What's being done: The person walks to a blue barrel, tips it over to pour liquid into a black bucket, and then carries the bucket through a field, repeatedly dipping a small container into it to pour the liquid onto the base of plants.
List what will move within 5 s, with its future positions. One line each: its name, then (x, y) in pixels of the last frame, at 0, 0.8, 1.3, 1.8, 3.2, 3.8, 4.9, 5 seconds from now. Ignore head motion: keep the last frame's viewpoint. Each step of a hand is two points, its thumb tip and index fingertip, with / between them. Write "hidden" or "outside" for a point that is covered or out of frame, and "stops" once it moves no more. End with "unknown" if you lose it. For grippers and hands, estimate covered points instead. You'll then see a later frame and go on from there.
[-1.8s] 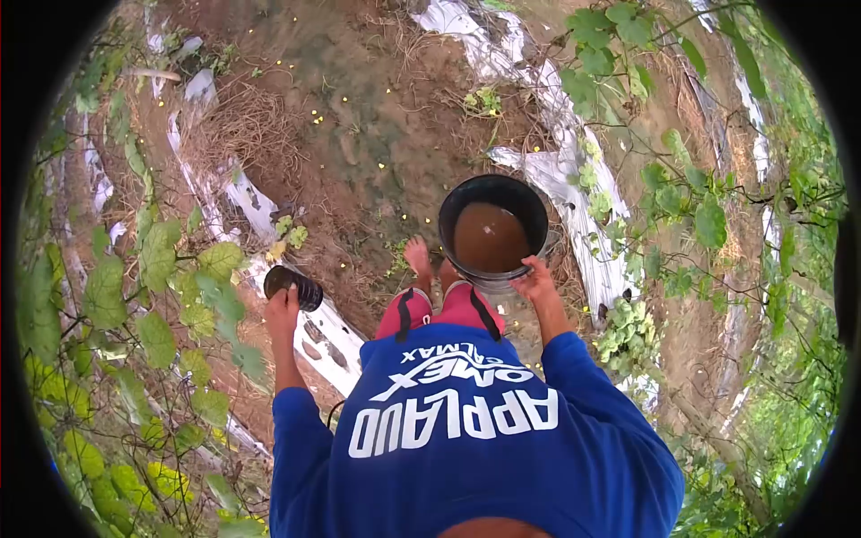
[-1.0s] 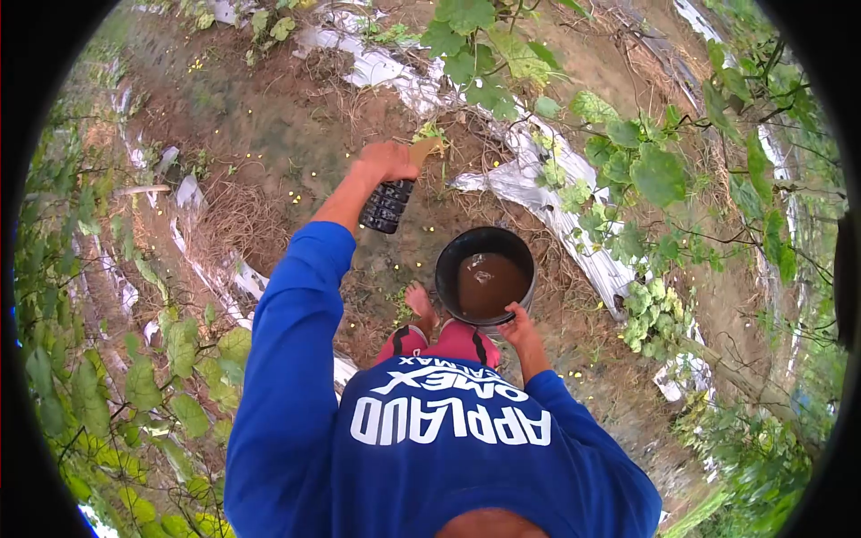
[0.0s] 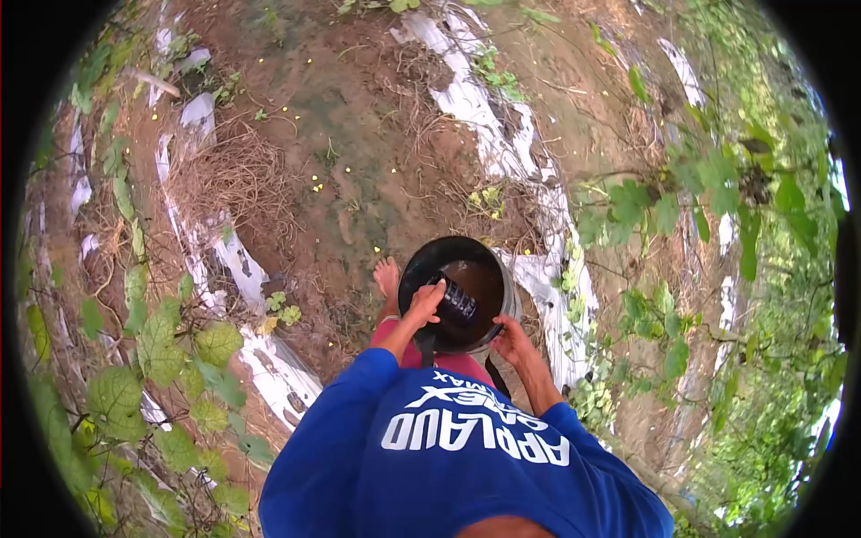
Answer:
black plastic bucket: (459, 293) (287, 140) (292, 56) (334, 23) outside outside outside outside
small ribbed black cup: (453, 299) (341, 173) (306, 95) outside outside outside (162, 7) (165, 7)
left hand: (445, 281)/(442, 292) (325, 155)/(324, 165) (326, 94)/(319, 103) outside/(268, 6) outside outside (161, 5)/(156, 13) (162, 5)/(159, 13)
right hand: (498, 319)/(495, 318) (335, 104)/(336, 118) (331, 30)/(330, 44) (379, 4)/(367, 25) outside/(374, 4) outside outside outside

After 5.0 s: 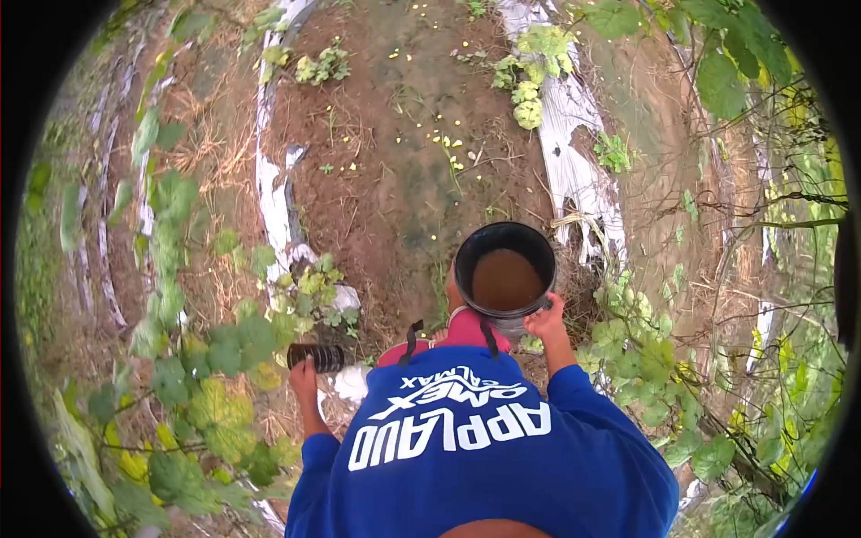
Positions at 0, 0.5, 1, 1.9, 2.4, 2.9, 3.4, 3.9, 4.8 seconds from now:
black plastic bucket: (504, 273) (522, 218) (494, 143) (375, 73) (345, 63) (331, 54) (352, 46) (428, 50) (539, 138)
small ribbed black cup: (316, 358) (309, 248) (289, 126) (241, 30) (371, 92) (394, 104) (396, 108) (421, 44) (491, 23)
left hand: (308, 355)/(309, 368) (308, 245)/(304, 261) (290, 110)/(287, 122) (245, 27)/(237, 39) (360, 82)/(366, 95) (381, 91)/(385, 106) (402, 104)/(393, 113) (421, 54)/(417, 55) (511, 21)/(503, 20)
right hand: (550, 291)/(531, 298) (563, 240)/(545, 248) (539, 154)/(521, 172) (421, 60)/(413, 79) (385, 43)/(382, 59) (372, 29)/(371, 46) (393, 30)/(390, 44) (468, 54)/(455, 67) (562, 167)/(540, 167)

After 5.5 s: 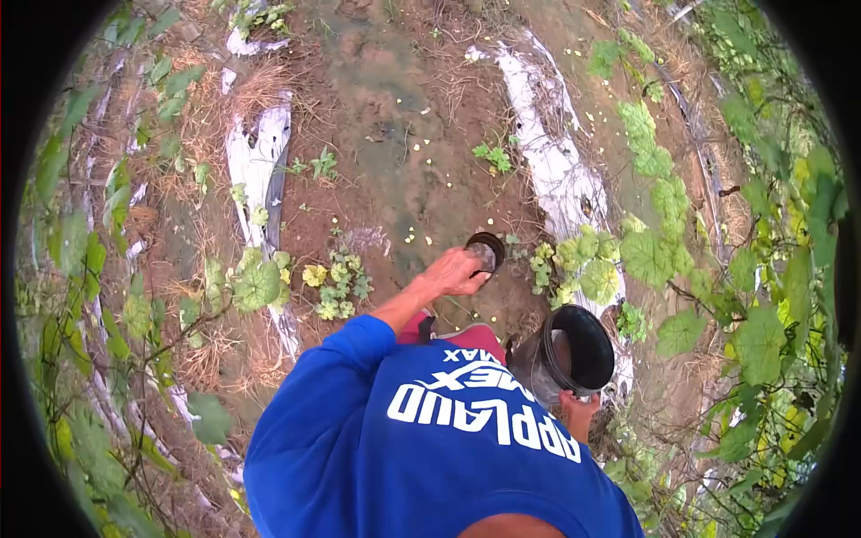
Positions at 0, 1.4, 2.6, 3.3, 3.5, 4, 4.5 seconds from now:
black plastic bucket: (569, 354) (412, 11) outside (413, 1) (413, 2) outside outside
small ribbed black cup: (483, 256) (233, 15) outside outside outside outside outside
left hand: (484, 278)/(474, 271) (237, 5)/(231, 14) outside outside outside outside outside
right hand: (597, 393)/(575, 391) outside/(440, 12) outside/(414, 8) (426, 4)/(412, 13) (424, 5)/(411, 15) outside outside

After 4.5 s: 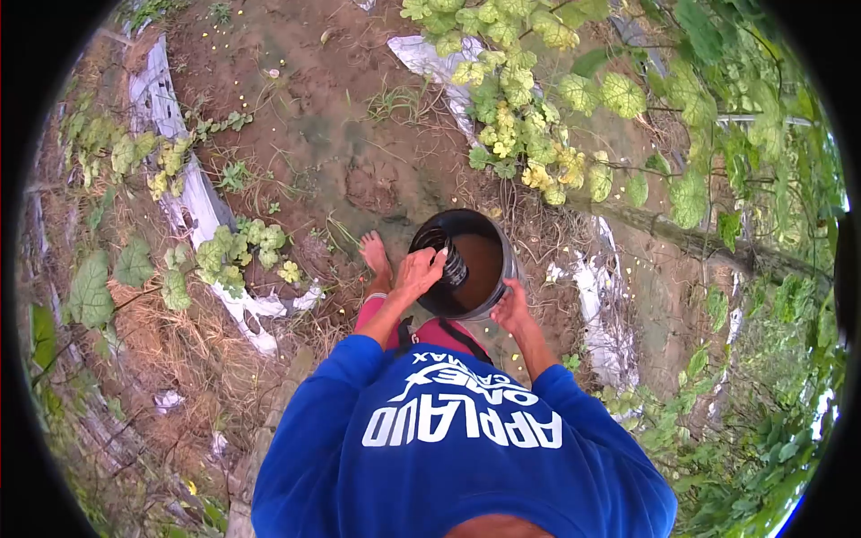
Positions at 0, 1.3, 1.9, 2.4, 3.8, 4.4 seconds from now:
black plastic bucket: (463, 265) (210, 48) (229, 39) (237, 15) outside outside
small ribbed black cup: (443, 258) (273, 91) (168, 61) (136, 114) (137, 27) hidden
left hand: (442, 254)/(431, 262) (288, 85)/(284, 95) (170, 65)/(168, 72) (138, 104)/(138, 117) (137, 24)/(137, 31) unknown
right hand: (509, 279)/(493, 289) (234, 15)/(238, 28) (261, 2)/(257, 21) outside/(260, 1) outside outside

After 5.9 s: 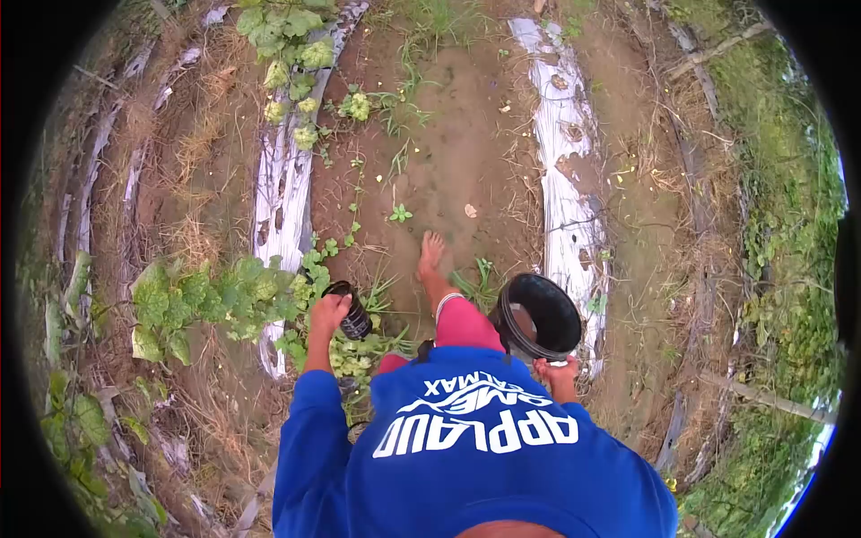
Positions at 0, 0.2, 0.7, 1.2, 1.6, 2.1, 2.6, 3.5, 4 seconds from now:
black plastic bucket: (537, 320) (526, 265) (499, 141) (454, 49) outside outside outside outside outside
small ribbed black cup: (347, 311) (329, 223) (286, 103) (337, 28) outside outside outside outside outside
left hand: (349, 297)/(342, 308) (331, 200)/(322, 211) (297, 75)/(282, 87) (337, 26)/(331, 37) outside/(423, 4) outside outside outside outside
right hand: (568, 355)/(542, 357) (563, 300)/(534, 307) (546, 152)/(522, 164) (508, 37)/(492, 52) outside outside outside outside outside

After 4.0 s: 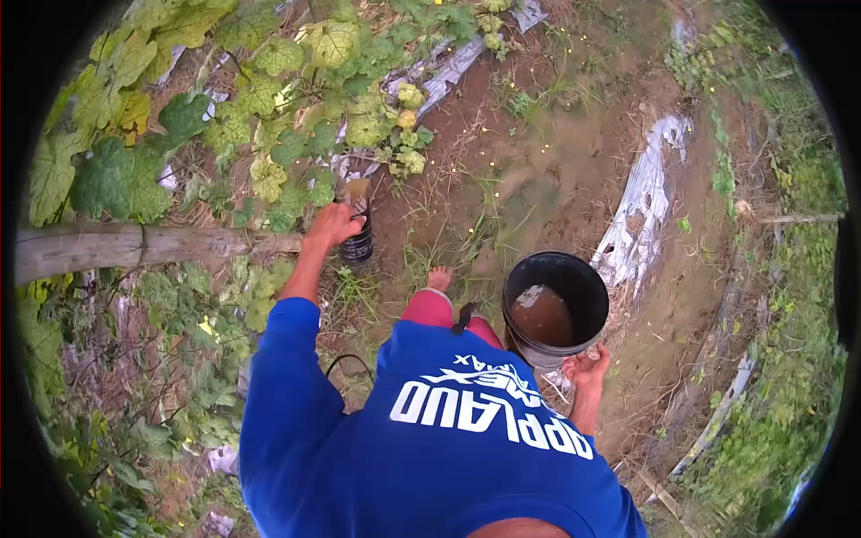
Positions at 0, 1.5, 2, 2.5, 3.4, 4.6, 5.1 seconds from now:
black plastic bucket: (554, 308) (649, 122) (664, 106) (671, 81) (679, 42) outside outside
small ribbed black cup: (355, 230) (538, 23) (549, 8) outside outside outside hidden
left hand: (362, 221)/(350, 220) (545, 17)/(531, 20) (554, 4)/(543, 9) outside outside (640, 0)/(637, 3) (625, 4)/(623, 7)
right hand: (602, 342)/(573, 347) (682, 146)/(664, 146) (692, 127)/(675, 122) (689, 97)/(675, 94) (698, 52)/(688, 50) outside outside

